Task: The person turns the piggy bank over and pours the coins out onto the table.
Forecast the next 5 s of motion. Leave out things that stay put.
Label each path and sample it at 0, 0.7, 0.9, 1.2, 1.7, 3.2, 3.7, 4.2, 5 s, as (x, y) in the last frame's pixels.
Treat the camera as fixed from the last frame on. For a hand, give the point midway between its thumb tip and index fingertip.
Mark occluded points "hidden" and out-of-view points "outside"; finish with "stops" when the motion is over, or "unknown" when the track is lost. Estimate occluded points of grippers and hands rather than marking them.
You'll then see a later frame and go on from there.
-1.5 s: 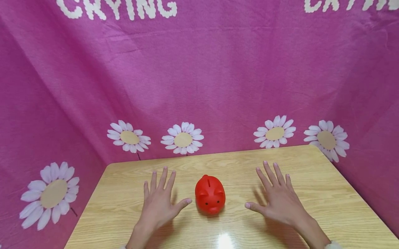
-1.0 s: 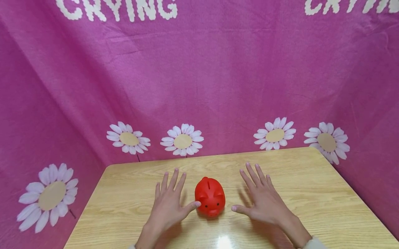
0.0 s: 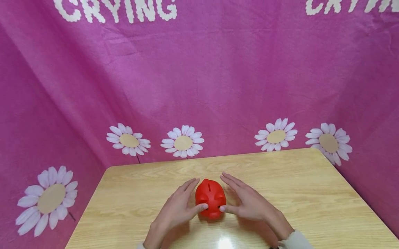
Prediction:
red piggy bank: (211, 198) (211, 198) (211, 198) (211, 197) (212, 187) (215, 176) (212, 174) (212, 176) (216, 177)
left hand: (206, 189) (208, 193) (208, 192) (208, 192) (208, 179) (210, 169) (204, 165) (205, 166) (212, 171)
right hand: (221, 189) (219, 194) (219, 194) (219, 192) (222, 180) (226, 169) (224, 169) (223, 172) (226, 167)

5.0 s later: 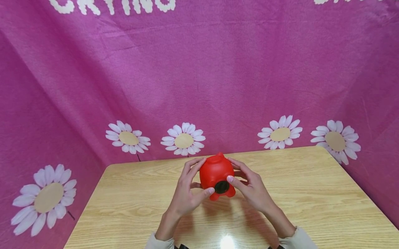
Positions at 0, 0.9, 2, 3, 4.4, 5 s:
right hand: (228, 167) (223, 174) (223, 177) (223, 179) stops

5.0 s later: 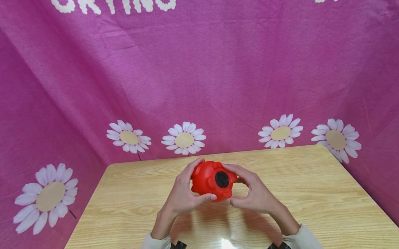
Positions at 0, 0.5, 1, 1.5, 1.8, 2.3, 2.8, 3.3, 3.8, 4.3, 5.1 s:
round black stopper: (222, 179) (222, 178) (223, 178) (224, 177) (224, 178) (224, 177) (225, 179) (226, 181) (227, 183) stops
left hand: (213, 173) (215, 174) (215, 176) (216, 174) (215, 176) (215, 175) (216, 176) (218, 178) (219, 180) stops

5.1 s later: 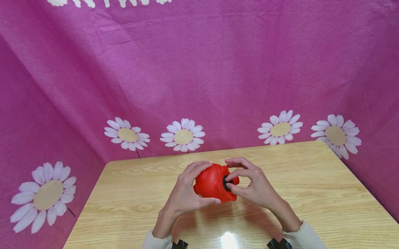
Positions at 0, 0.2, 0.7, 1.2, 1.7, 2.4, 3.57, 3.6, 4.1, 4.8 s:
round black stopper: (227, 183) (227, 182) (227, 182) (228, 183) (232, 181) (236, 176) (272, 186) (273, 186) (277, 190) (277, 199)
left hand: (219, 179) (219, 178) (219, 179) (219, 179) (218, 178) (214, 176) stops
right hand: (228, 182) (228, 181) (228, 180) (230, 181) (233, 179) (239, 175) (272, 184) stops

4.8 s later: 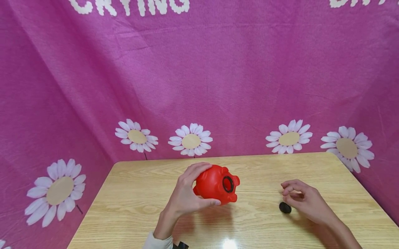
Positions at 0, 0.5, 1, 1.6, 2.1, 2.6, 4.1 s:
red piggy bank: (216, 184) (217, 185) (218, 187) (221, 193) (220, 194) (220, 188) (219, 171)
left hand: (218, 180) (220, 182) (221, 183) (223, 189) (223, 189) (218, 182) (208, 166)
right hand: (281, 193) (262, 183) (246, 176) (232, 174) (230, 178) (231, 175) (233, 169)

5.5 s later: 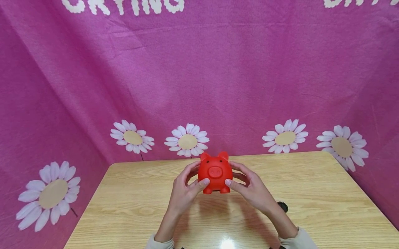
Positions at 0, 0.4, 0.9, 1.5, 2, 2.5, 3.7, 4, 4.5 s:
red piggy bank: (215, 174) (217, 175) (218, 175) (219, 177) (219, 176) (218, 177) (219, 176) (219, 177) (218, 183)
left hand: (208, 167) (210, 168) (211, 169) (213, 171) stops

